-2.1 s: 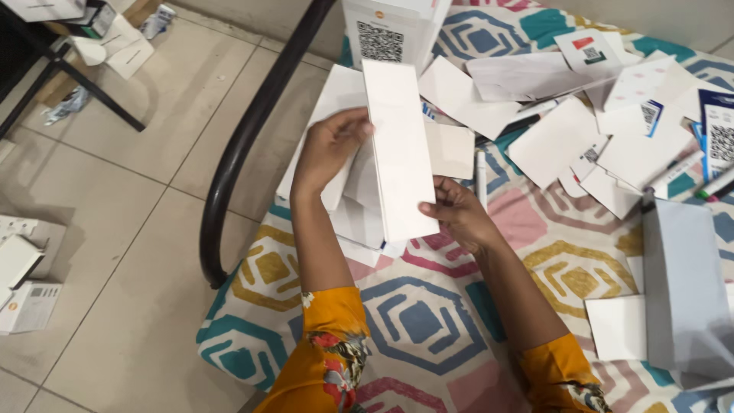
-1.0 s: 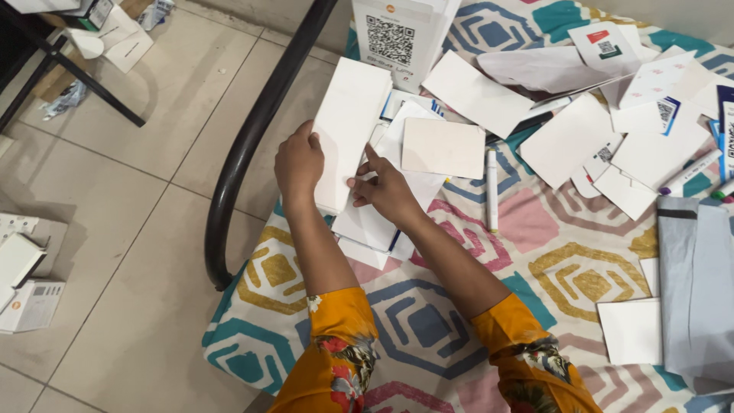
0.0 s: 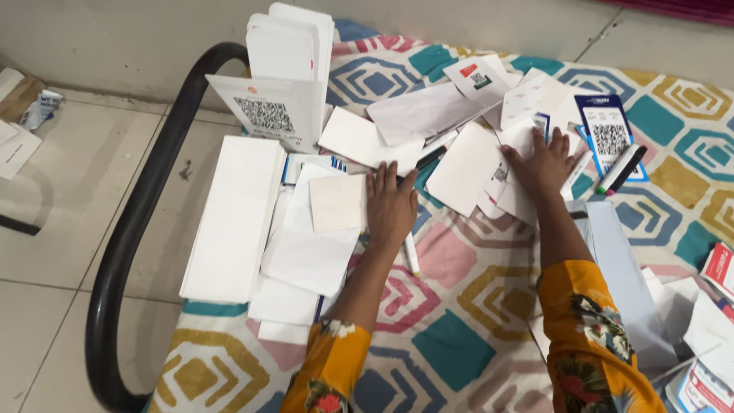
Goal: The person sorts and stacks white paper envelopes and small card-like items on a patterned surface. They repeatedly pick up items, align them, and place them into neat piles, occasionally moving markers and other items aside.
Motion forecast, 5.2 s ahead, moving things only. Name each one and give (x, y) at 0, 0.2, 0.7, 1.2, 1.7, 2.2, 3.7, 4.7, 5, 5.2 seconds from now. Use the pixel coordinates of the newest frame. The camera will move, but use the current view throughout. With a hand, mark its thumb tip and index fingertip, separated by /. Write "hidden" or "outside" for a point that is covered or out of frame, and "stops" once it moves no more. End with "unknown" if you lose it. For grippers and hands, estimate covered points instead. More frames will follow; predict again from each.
folded QR stand with adhesive base: (510, 89) (510, 89) (500, 94) (493, 98) (484, 159) (444, 197) (525, 165) stops
large Paytm QR card: (609, 138) (609, 138) (609, 138) (611, 134) (550, 226) stops
left hand: (414, 192)/(413, 170) (413, 194)/(414, 174) (407, 194)/(414, 171) (408, 195)/(416, 171) (405, 216)/(412, 188) (387, 255)/(388, 233) (429, 283)/(408, 249) (423, 275)/(402, 265) (430, 276)/(403, 258) (428, 265)/(416, 242)
right hand: (506, 152)/(536, 132) (531, 130)/(550, 115) (537, 98)/(556, 79) (528, 112)/(538, 86) (504, 187)/(514, 163) (473, 248)/(470, 221) (465, 243)/(496, 218) (435, 262)/(474, 222) (433, 264)/(473, 220) (444, 252)/(474, 221)

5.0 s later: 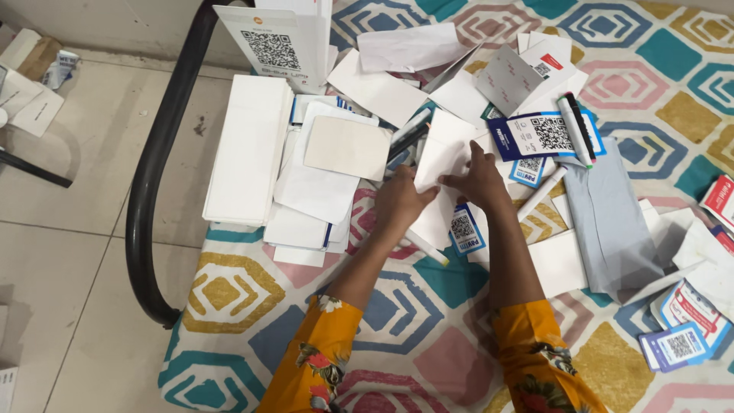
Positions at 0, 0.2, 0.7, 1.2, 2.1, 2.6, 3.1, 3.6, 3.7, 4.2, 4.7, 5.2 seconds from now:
long white card: (444, 170) (442, 161) (425, 126) (272, 156) (245, 149) stops
beige rounded card: (346, 148) (346, 148) (346, 148) (346, 148) (346, 148) (346, 148) (346, 148) (337, 149) (335, 151) (370, 145) (404, 125) (419, 147)
white paper leaflet: (318, 181) (318, 181) (318, 181) (318, 181) (318, 181) (318, 181) (318, 181) (312, 178) (310, 180) (326, 173) (332, 113) (295, 102)
white rounded card: hidden hidden hidden (435, 175) (435, 175) (442, 179) (431, 182) (426, 168) (427, 168) (452, 119) (435, 161) (419, 196)
left hand: (436, 190)/(411, 177) (433, 177)/(422, 160) (390, 148)/(382, 133) (214, 159)/(209, 159) (209, 150)/(201, 138) (395, 164)/(393, 150) (405, 157)/(401, 163) (376, 195)/(360, 148) (373, 190)/(362, 156) (360, 152)/(372, 119) (393, 149)/(407, 143) (299, 144)/(244, 111)
right hand: (438, 181)/(474, 141) (448, 168)/(476, 141) (430, 151)/(449, 120) (292, 157)/(303, 127) (337, 156)/(355, 121) (416, 187)/(458, 147) (429, 170)/(433, 150) (443, 161)/(446, 138) (446, 159)/(450, 135) (459, 145)/(487, 107) (454, 148)/(452, 128) (431, 166)/(436, 146)

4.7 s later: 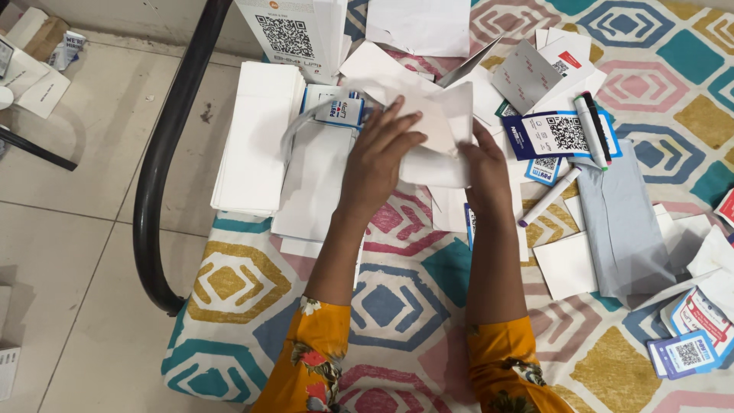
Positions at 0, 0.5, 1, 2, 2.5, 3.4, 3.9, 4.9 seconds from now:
beige rounded card: (415, 117) (428, 140) (421, 130) (315, 173) (313, 166) (310, 195) stops
white paper leaflet: (344, 101) (303, 89) (332, 152) (346, 159) (349, 174) stops
white rounded card: (445, 155) (427, 190) (393, 181) hidden hidden hidden hidden hidden
long white card: (378, 67) (378, 67) (378, 67) (378, 67) (383, 78) (299, 128) (257, 103) (264, 133)
left hand: (404, 141)/(419, 135) (307, 132)/(253, 96) (321, 203)/(326, 196) (353, 185)/(338, 158) (356, 200)/(347, 171) (232, 155)/(220, 144) (261, 163)/(222, 131) (220, 165)/(227, 133)
right hand: (465, 143)/(463, 122) (440, 160)/(446, 140) (424, 150)/(444, 130) (376, 168)/(371, 146) (426, 103)/(412, 92) (325, 173)/(305, 159) (300, 133)/(322, 118) (273, 161)/(298, 119)

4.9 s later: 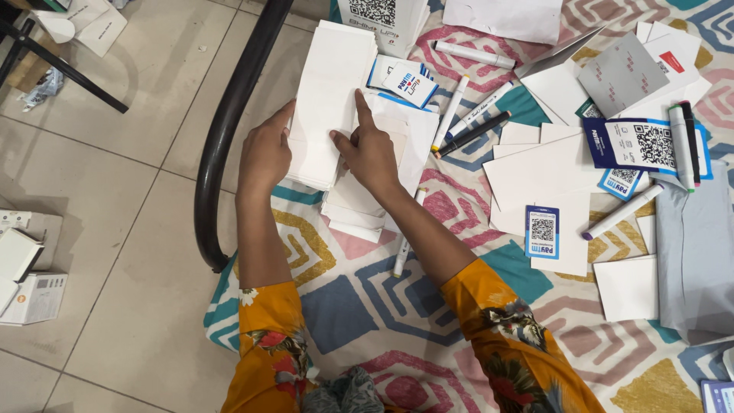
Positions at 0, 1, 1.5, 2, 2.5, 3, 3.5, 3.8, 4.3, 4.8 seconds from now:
bunch of long white cards: (536, 172) (550, 182) (540, 186) (535, 183) (515, 161) (531, 166) (541, 168) (540, 136) (538, 121) (610, 122)
large Paytm QR card: (646, 146) (646, 146) (646, 146) (666, 146) (663, 136) stops
small Paytm QR card: (620, 181) (620, 181) (596, 190) (568, 200) (552, 213) (552, 213) (552, 213) (527, 188) (494, 198) (494, 198)
left hand: (279, 135)/(289, 102) (401, 154)/(418, 124) (515, 231)/(502, 176) (502, 225)/(496, 169) (491, 202)/(470, 146) (492, 232)/(481, 161) (490, 230)/(487, 159) (497, 210)/(477, 135) (487, 191)/(474, 114) (537, 222)/(521, 121)
right hand: (333, 137)/(364, 93) (500, 166)/(505, 149) (564, 165)/(566, 156) (578, 167)/(589, 146) (535, 165)/(536, 159) (579, 169)/(601, 155) (603, 165)/(622, 147) (590, 157)/(608, 138) (577, 169)/(617, 148) (609, 165)/(616, 139)

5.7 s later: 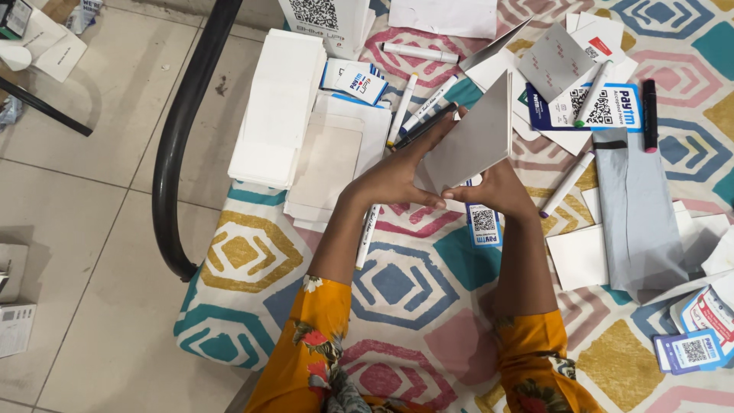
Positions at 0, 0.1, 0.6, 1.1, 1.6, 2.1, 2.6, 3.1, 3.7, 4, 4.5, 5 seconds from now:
bunch of long white cards: (474, 135) (470, 137) (463, 137) (348, 53) (286, 101) (282, 102) (278, 101) stops
left hand: (441, 213)/(450, 114) (440, 213)/(450, 116) (437, 207)/(444, 116) (375, 128)/(315, 64) (251, 103)/(246, 93) (255, 111)/(250, 92) (251, 116)/(249, 93) (250, 114)/(245, 91) (364, 121)/(363, 98) (458, 168)/(463, 161) (456, 162)/(459, 158) (437, 127)/(464, 142)
right hand: (447, 199)/(467, 119) (444, 200)/(452, 140) (438, 197)/(446, 138) (358, 161)/(378, 115) (297, 155)/(306, 122) (294, 145)/(319, 103) (292, 146)/(310, 98) (295, 145)/(315, 97) (506, 127)/(509, 112) (506, 74)/(514, 24) (485, 52)/(497, 50) (522, 82)/(555, 42)

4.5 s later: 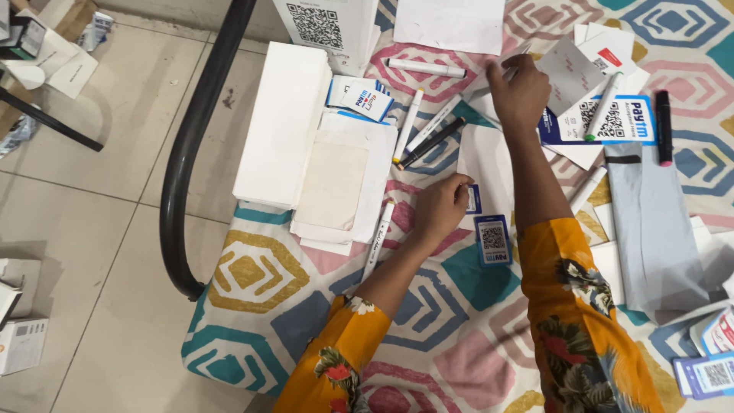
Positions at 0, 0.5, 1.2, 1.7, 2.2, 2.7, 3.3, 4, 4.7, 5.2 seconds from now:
white folded display stand: (505, 80) (522, 91) (469, 107) (488, 105) (488, 107) (464, 106) outside outside outside outside
small Paytm QR card: (471, 198) (454, 203) stops
left hand: (467, 185)/(470, 180) (447, 150)/(475, 164) (428, 146)/(429, 123) (439, 148)/(436, 124) (435, 157)/(432, 135) (425, 148)/(418, 125) (310, 8)/outside outside outside (440, 116)/(444, 104)
right hand: (496, 71)/(509, 68) (537, 108)/(572, 66) (531, 144)/(508, 126) (524, 141)/(517, 101) (487, 159)/(489, 138) (480, 149)/(482, 134) outside (368, 28)/(365, 6) (366, 36)/(361, 12) (450, 61)/(447, 39)

